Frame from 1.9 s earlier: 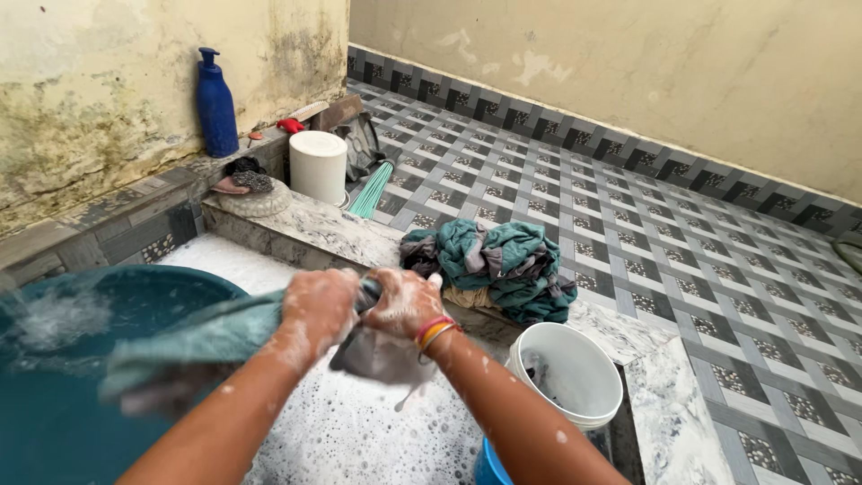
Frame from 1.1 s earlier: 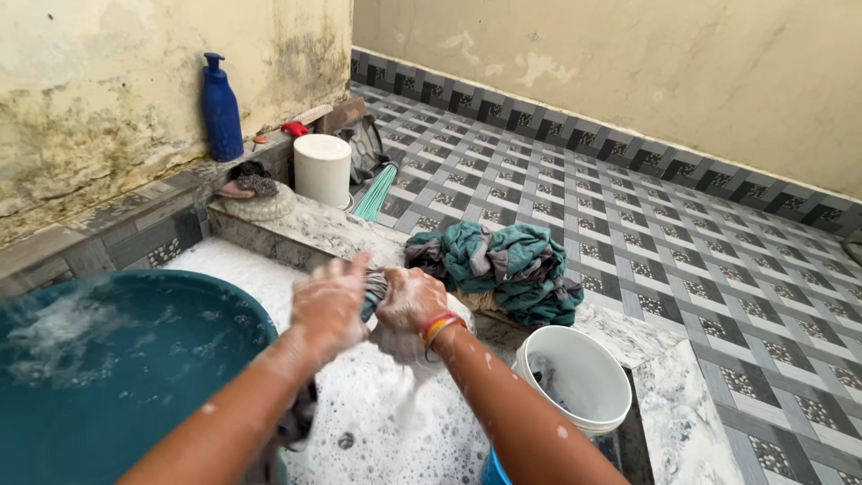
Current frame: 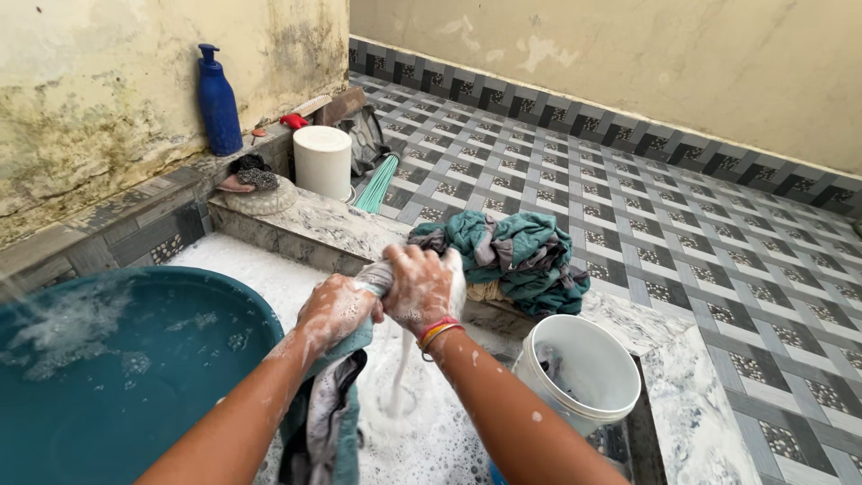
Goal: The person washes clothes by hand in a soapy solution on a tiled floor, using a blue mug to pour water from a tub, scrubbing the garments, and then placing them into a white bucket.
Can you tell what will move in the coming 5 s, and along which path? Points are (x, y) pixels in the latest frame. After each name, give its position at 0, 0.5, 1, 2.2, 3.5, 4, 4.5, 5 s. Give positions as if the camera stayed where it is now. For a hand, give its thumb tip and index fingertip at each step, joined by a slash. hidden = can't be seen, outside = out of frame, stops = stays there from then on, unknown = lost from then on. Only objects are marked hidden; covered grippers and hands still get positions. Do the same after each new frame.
teal and grey garment: (343, 353) (339, 359) (365, 374) (499, 396) (508, 434) (453, 399) stops
blue plastic mug: (497, 474) (497, 474) (497, 474) (536, 468) (570, 459) (569, 425) (572, 425) (507, 423)
left hand: (377, 315)/(368, 313) (376, 311)/(370, 313) (407, 329)/(390, 319) (493, 395)/(465, 369) (492, 464)/(510, 440) (505, 392)/(493, 402) (497, 402)/(495, 402) (474, 420)/(461, 420)
right hand: (372, 299)/(384, 253) (380, 283)/(379, 266) (399, 325)/(416, 281) (506, 467)/(497, 443) (570, 440)/(584, 452) (567, 407)/(575, 423) (552, 391)/(565, 405) (534, 374)/(528, 398)

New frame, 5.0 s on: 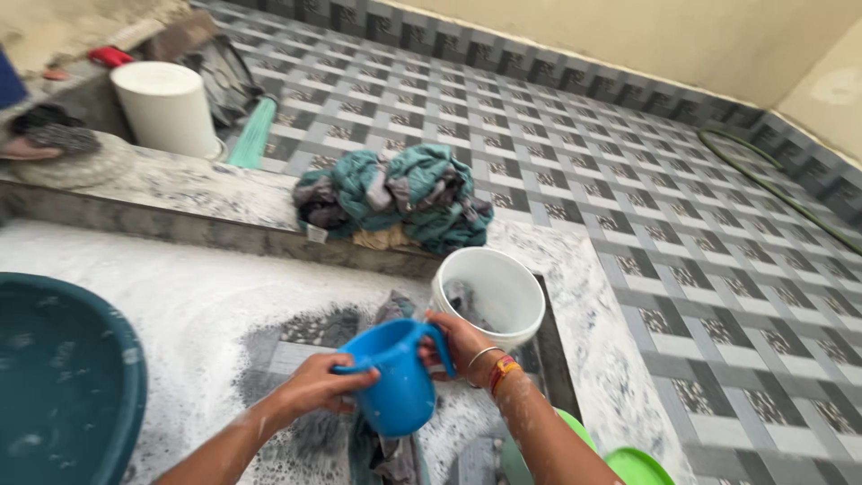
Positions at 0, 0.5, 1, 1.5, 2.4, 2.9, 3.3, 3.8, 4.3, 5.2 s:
blue plastic mug: (392, 375) (261, 342) outside outside outside (278, 369) (279, 339) (270, 355) (202, 307) outside
left hand: (368, 375)/(360, 376) (187, 323)/(226, 360) outside outside (19, 369)/outside (264, 354)/(244, 368) (244, 323)/(238, 339) (223, 336)/(222, 357) (117, 314)/(174, 333) (170, 318)/(32, 341)
right hand: (427, 315)/(424, 340) (334, 326)/(325, 315) (168, 347)/(143, 335) (66, 416)/(45, 381) (167, 353)/(157, 332) (352, 328)/(324, 342) (343, 302)/(315, 315) (336, 311)/(313, 328) (278, 289)/(258, 308) (280, 345)/(278, 336)

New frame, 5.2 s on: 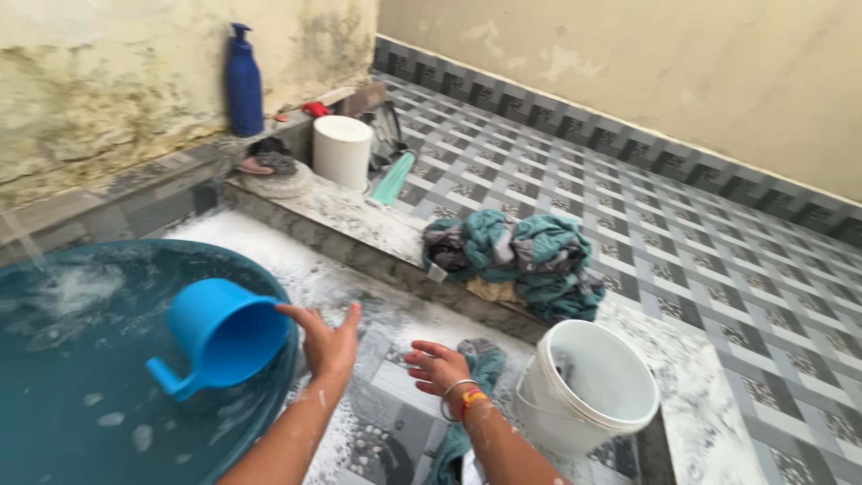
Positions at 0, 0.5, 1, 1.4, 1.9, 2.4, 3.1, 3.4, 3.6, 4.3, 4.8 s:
teal and grey garment: (465, 411) (481, 410) (478, 401) (467, 366) (437, 358) (389, 383) (389, 383) (389, 383) (389, 383) (389, 383) (415, 395)
blue plastic mug: (226, 334) (233, 370) (233, 370) (233, 370) (233, 370) (233, 370) (43, 375) (116, 386) (128, 392) (289, 318) (353, 377)
left hand: (356, 302)/(275, 294) (453, 367)/(448, 345) (490, 411)/(474, 398) (442, 328)/(448, 343) (392, 294)/(383, 296) (362, 351)/(369, 329) (19, 425)/(2, 333) (43, 429)/(53, 358) (84, 432)/(41, 370) (242, 319)/(253, 302) (358, 343)/(371, 332)
right hand: (416, 351)/(413, 344) (495, 383)/(506, 368) (494, 400)/(487, 408) (482, 334)/(470, 331) (502, 317)/(506, 309) (393, 355)/(404, 327) (89, 377)/(109, 343) (156, 382)/(168, 375) (172, 390)/(189, 378) (346, 310)/(333, 328) (414, 441)/(421, 399)

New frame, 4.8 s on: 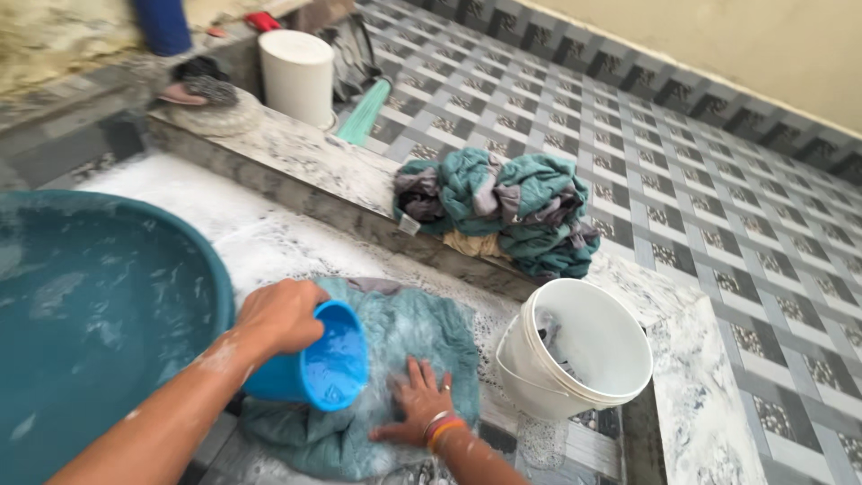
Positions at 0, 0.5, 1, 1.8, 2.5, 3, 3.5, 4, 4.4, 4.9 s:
teal and grey garment: (384, 370) (388, 366) (368, 338) (307, 358) (323, 362) (324, 352) (329, 338) (303, 334) (298, 367) (298, 353)
blue plastic mug: (310, 357) (336, 301) (327, 246) (114, 257) (161, 319) (205, 292) (222, 254) (135, 301) (165, 324) (210, 294)
left hand: (308, 323)/(326, 307) (335, 273)/(342, 259) (365, 275)/(385, 232) (137, 278)/(112, 226) (119, 342)/(96, 303) (210, 283)/(197, 241) (251, 286)/(247, 233) (162, 340)/(158, 284) (138, 329)/(106, 301) (181, 285)/(168, 245)
right hand: (384, 419)/(392, 373) (412, 316)/(413, 315) (365, 324)/(385, 305) (276, 342)/(297, 310) (207, 351)/(244, 296) (293, 350)/(312, 338) (302, 367)/(324, 342) (312, 249)/(305, 260) (328, 376)/(343, 334) (290, 388)/(300, 327)

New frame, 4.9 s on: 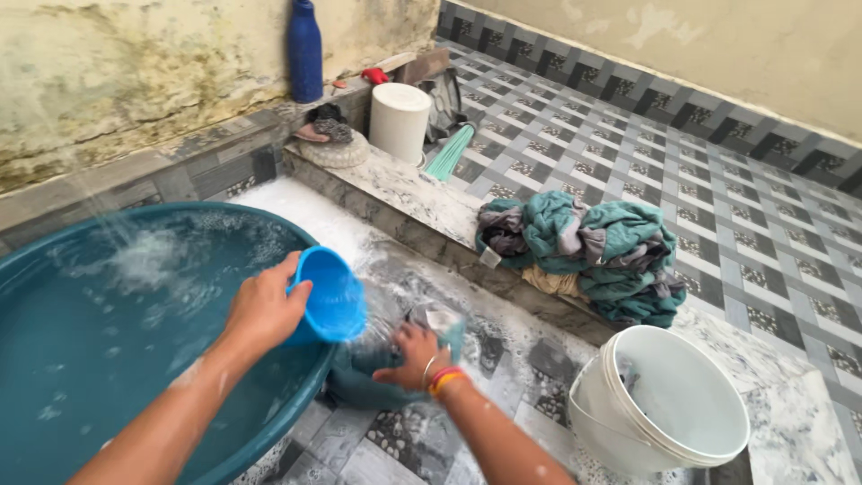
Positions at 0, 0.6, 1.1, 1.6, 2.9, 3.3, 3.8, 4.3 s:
teal and grey garment: (391, 357) (385, 345) (410, 350) (397, 348) (414, 347) (455, 318) (454, 303) (441, 311)
blue plastic mug: (321, 296) (323, 273) (258, 293) (280, 287) (260, 279) stops
left hand: (311, 284)/(304, 250) (345, 299)/(358, 259) (274, 324)/(285, 284) (259, 287)/(252, 259) (419, 334)/(398, 296) (460, 297)/(450, 307) (465, 285)/(448, 280) (438, 312)/(424, 318)
right hand: (376, 390)/(386, 337) (405, 353)/(406, 323) (385, 397)/(391, 351) (378, 390)/(358, 347) (447, 335)/(473, 338) (482, 303)/(473, 316) (483, 293)/(475, 300) (445, 313)/(458, 323)

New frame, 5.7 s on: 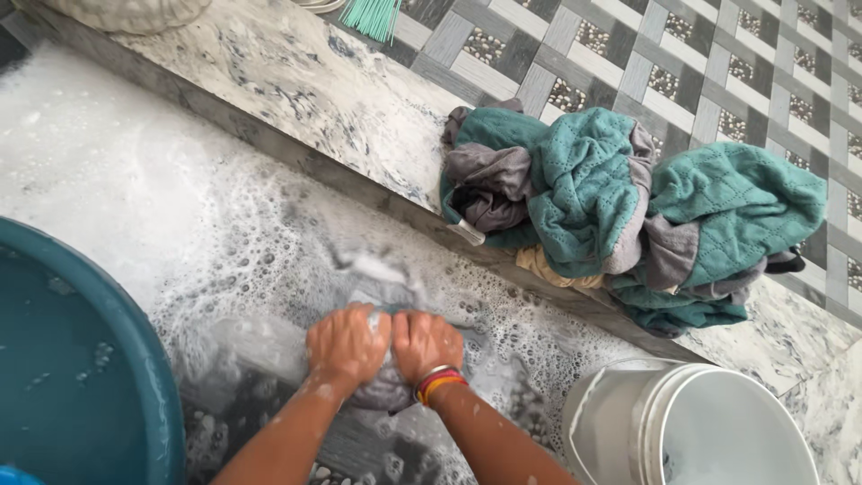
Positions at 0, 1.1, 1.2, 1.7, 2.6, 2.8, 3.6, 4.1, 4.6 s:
teal and grey garment: (384, 357) outside stops
left hand: (382, 313)/(370, 315) (325, 353)/(317, 354) (326, 361)/(316, 353) (299, 410)/(289, 383) (288, 408)/(273, 387) (283, 409)/(271, 387) (282, 410)/(272, 389) (274, 415)/(265, 394) (263, 407)/(263, 390)
right hand: (398, 329)/(402, 324) outside outside outside outside outside outside outside outside

